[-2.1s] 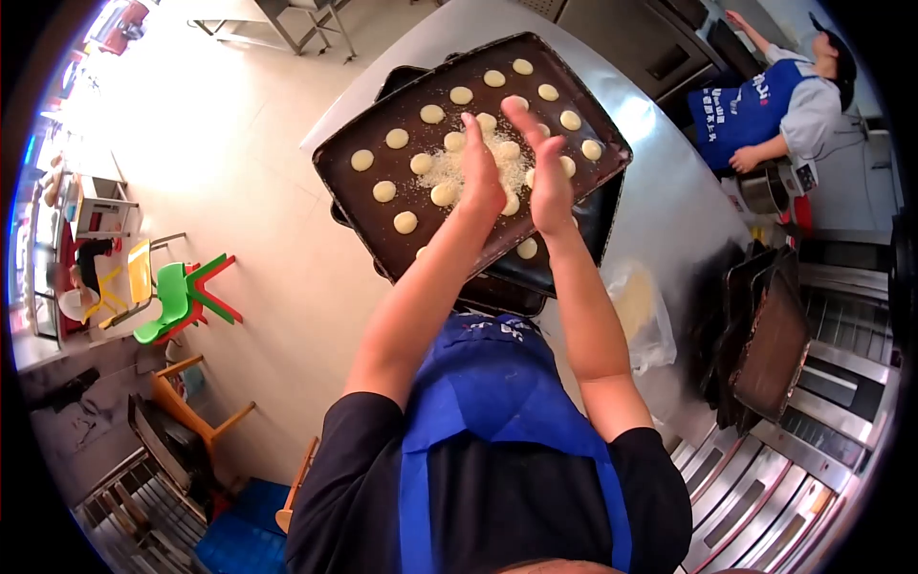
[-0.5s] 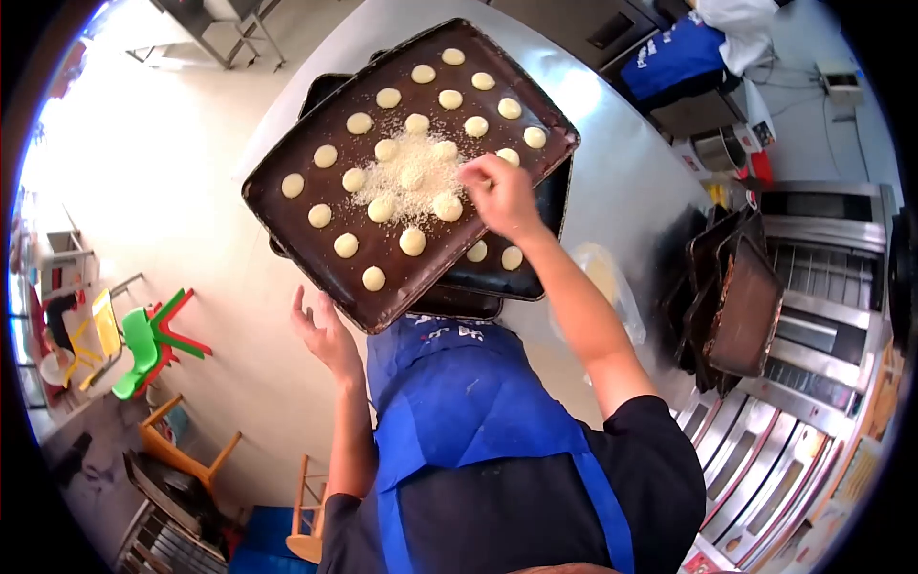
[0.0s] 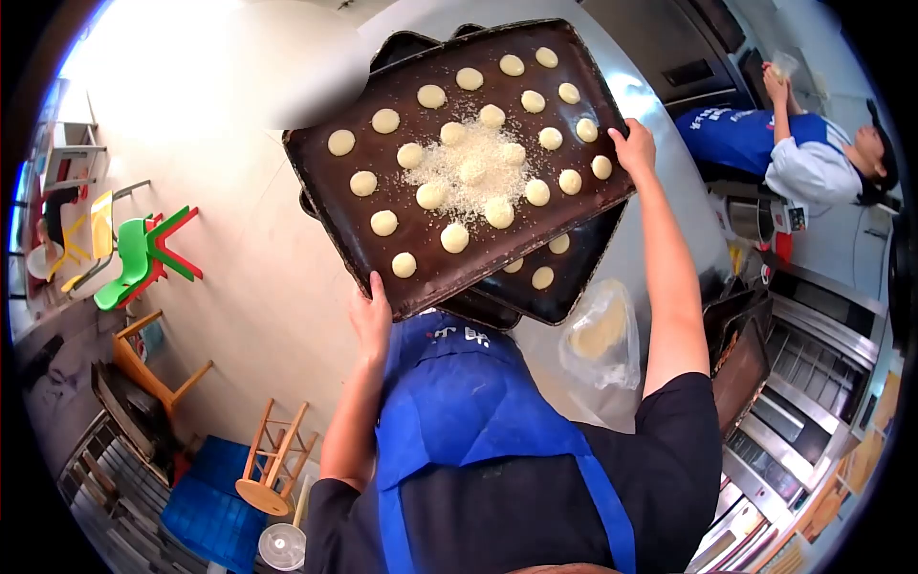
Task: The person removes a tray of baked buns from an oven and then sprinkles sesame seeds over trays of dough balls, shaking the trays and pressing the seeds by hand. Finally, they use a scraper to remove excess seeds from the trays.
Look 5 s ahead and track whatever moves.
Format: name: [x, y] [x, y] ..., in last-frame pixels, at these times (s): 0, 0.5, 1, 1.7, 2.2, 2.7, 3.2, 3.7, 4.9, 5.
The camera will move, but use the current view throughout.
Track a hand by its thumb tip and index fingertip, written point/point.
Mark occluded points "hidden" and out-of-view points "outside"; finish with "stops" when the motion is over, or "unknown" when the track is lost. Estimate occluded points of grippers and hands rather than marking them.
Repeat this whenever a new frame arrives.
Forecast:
left hand: [375, 272]/[376, 275] [352, 271]/[356, 273] [334, 264]/[340, 272] [396, 206]/[369, 163] [307, 276]/[278, 267] [280, 303]/[268, 293] [280, 300]/[268, 294] [290, 281]/[277, 266] [347, 282]/[343, 280] [347, 282]/[343, 281]
right hand: [612, 131]/[625, 123] [634, 156]/[645, 150] [657, 197]/[670, 193] [601, 313]/[614, 304] [628, 334]/[624, 331] [566, 189]/[568, 167] [566, 181]/[579, 182] [514, 227]/[534, 166] [634, 218]/[651, 212] [630, 215]/[649, 209]

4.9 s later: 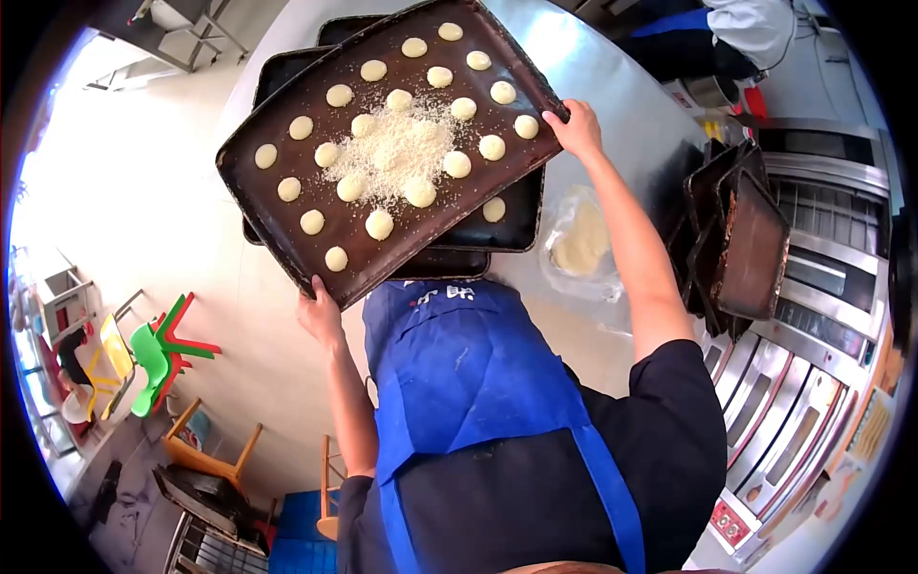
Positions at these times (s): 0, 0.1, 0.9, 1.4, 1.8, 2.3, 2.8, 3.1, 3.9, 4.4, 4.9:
dark metal baking tray with dough balls: [390, 148] [390, 147] [393, 151] [400, 186] [440, 216] [472, 213] [408, 232] [369, 237] [345, 258] [314, 235] [304, 240]
brown baking liner sheet: [390, 148] [390, 147] [393, 151] [400, 186] [440, 216] [472, 213] [408, 232] [369, 237] [345, 258] [314, 235] [304, 240]
left hand: [315, 276]/[314, 278] [314, 276]/[314, 278] [302, 269]/[306, 270] [276, 286]/[278, 287] [315, 277]/[312, 273] [338, 272]/[332, 267] [272, 308]/[272, 298] [225, 326]/[222, 318] [202, 360]/[196, 352] [186, 349]/[186, 348] [177, 351]/[178, 344]
right hand: [549, 115]/[565, 104] [546, 116]/[563, 103] [552, 105]/[558, 93] [578, 172]/[575, 162] [617, 225]/[613, 215] [643, 254]/[638, 242] [574, 285]/[573, 273] [537, 278]/[538, 266] [509, 263]/[502, 250] [473, 254]/[470, 244] [460, 268]/[456, 249]

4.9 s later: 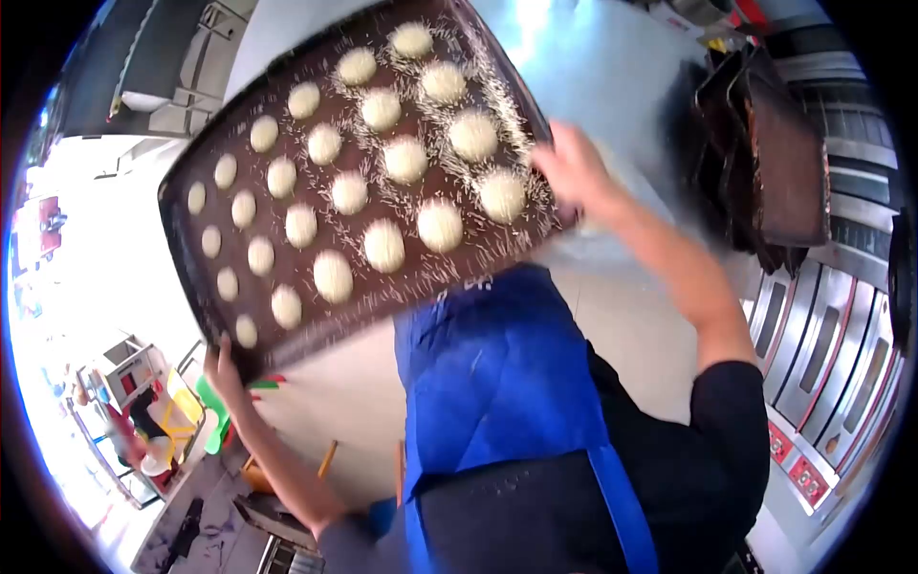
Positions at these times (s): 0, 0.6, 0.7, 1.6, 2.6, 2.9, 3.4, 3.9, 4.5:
dark metal baking tray with dough balls: [359, 179] [370, 188] [369, 182] [358, 174] [389, 133] [393, 138] [416, 176] [414, 203] [399, 210]
brown baking liner sheet: [359, 179] [370, 188] [369, 182] [358, 174] [389, 133] [393, 138] [416, 176] [414, 203] [399, 210]
left hand: [225, 334]/[228, 329] [247, 342]/[248, 336] [245, 345]/[246, 340] [189, 346]/[185, 344] [107, 276]/[105, 284] [184, 326]/[181, 326] [258, 367]/[259, 360] [300, 422]/[300, 413] [261, 412]/[262, 411]
right hand: [546, 135]/[536, 117] [587, 205]/[570, 191] [581, 205]/[567, 194] [528, 179]/[516, 178] [564, 164]/[554, 161] [566, 164]/[555, 158] [596, 151]/[575, 152] [552, 150]/[506, 150] [551, 131]/[511, 140]

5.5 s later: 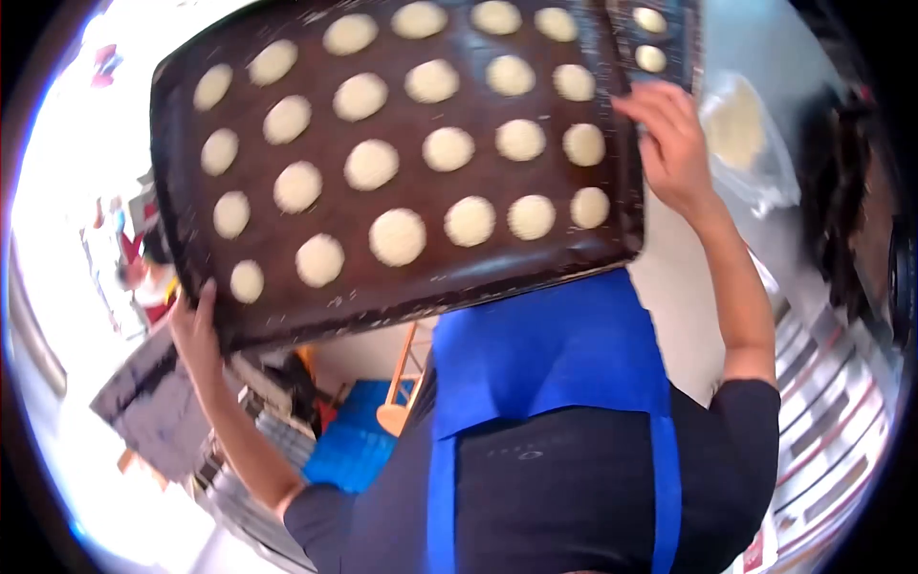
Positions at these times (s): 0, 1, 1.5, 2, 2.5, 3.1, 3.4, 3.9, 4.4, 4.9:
dark metal baking tray with dough balls: [394, 151] [370, 138] [388, 121] [390, 142] [406, 141] [421, 135] [424, 130] [423, 133] [449, 111] [418, 127]
brown baking liner sheet: [394, 151] [332, 163] [365, 142] [375, 147] [398, 143] [417, 136] [424, 132] [422, 132] [453, 109] [422, 125]
left hand: [207, 286]/[203, 279] [208, 310]/[213, 306] [227, 312]/[231, 314] [239, 310]/[244, 317] [248, 306]/[253, 303] [251, 306]/[255, 299] [249, 305]/[252, 298] [254, 313]/[258, 302] [243, 289]/[243, 276] [211, 313]/[213, 305]
right hand: [640, 140]/[615, 124] [250, 382]/[220, 336] [178, 247]/[161, 195] [348, 26]/outside outside [672, 54]/[668, 56] [672, 68]/[655, 59] [656, 160]/[657, 178] [696, 189]/[684, 174] [672, 198]/[661, 195]

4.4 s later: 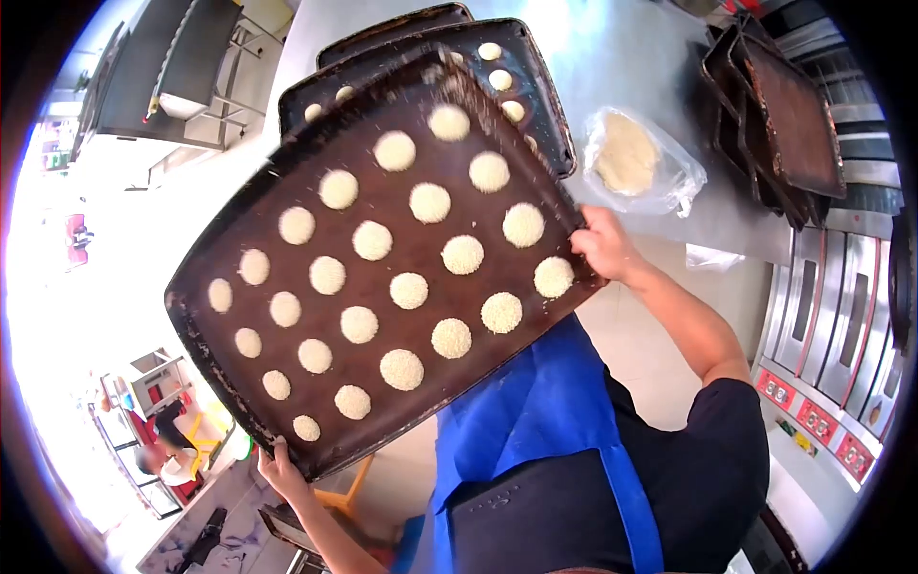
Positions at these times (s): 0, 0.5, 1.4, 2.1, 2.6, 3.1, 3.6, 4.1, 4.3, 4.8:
dark metal baking tray with dough balls: [387, 265] [370, 285] [371, 281] [412, 210] [420, 164] stops
brown baking liner sheet: [387, 265] [371, 285] [370, 279] [410, 203] [410, 155] [425, 146] [425, 146] [425, 146] [432, 151] [426, 139]
left hand: [277, 437]/[275, 428] [256, 458]/[256, 453] [250, 454]/[253, 452] [267, 332]/[277, 341] [251, 169]/[260, 173] [372, 4]/[364, 9] [537, 41]/[540, 22] [544, 104]/[545, 98] [540, 107]/[541, 102] [524, 108]/[524, 104]
right hand: [577, 236]/[564, 231] [560, 255]/[554, 256] [565, 237]/[556, 240] [595, 216]/[591, 221] [537, 254]/[535, 256] [524, 261]/[539, 250] [544, 214]/[571, 197] [515, 168]/[555, 155] [528, 163]/[554, 157] [554, 34]/[562, 26]

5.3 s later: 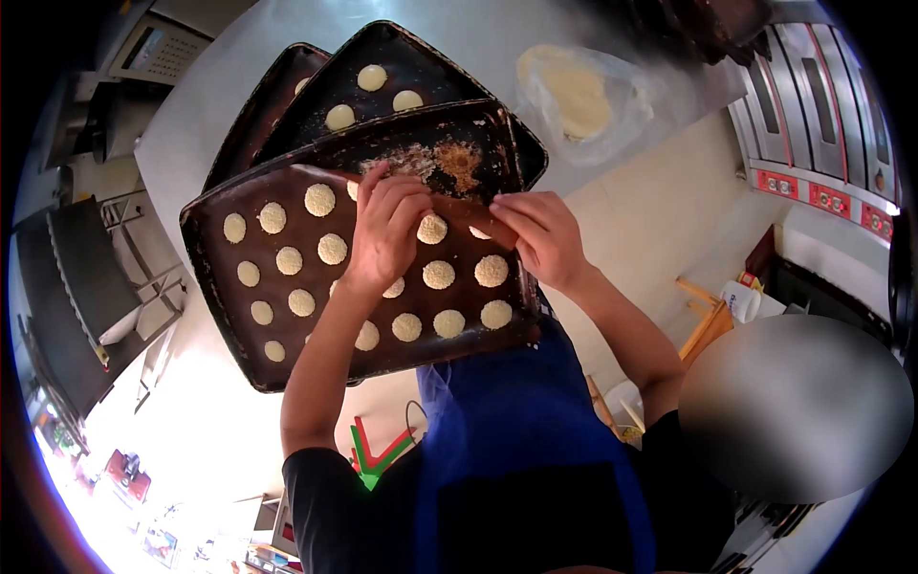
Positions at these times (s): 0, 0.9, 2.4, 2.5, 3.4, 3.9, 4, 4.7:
brown baking liner sheet: [376, 273] [347, 287] [368, 256] [368, 257] [360, 266] stops
left hand: [423, 211]/[426, 198] [231, 221]/[233, 206] [199, 214]/[183, 224] [201, 216]/[187, 229] [268, 388]/[262, 379] [263, 399]/[260, 392] [261, 399]/[259, 394] [221, 361]/[221, 357]
right hand: [507, 239]/[496, 209] [536, 255]/[509, 245] [475, 170]/[467, 138] [475, 167]/[467, 136] [493, 213]/[485, 186] [494, 234]/[486, 199] [497, 225]/[496, 193] [489, 268]/[488, 247]

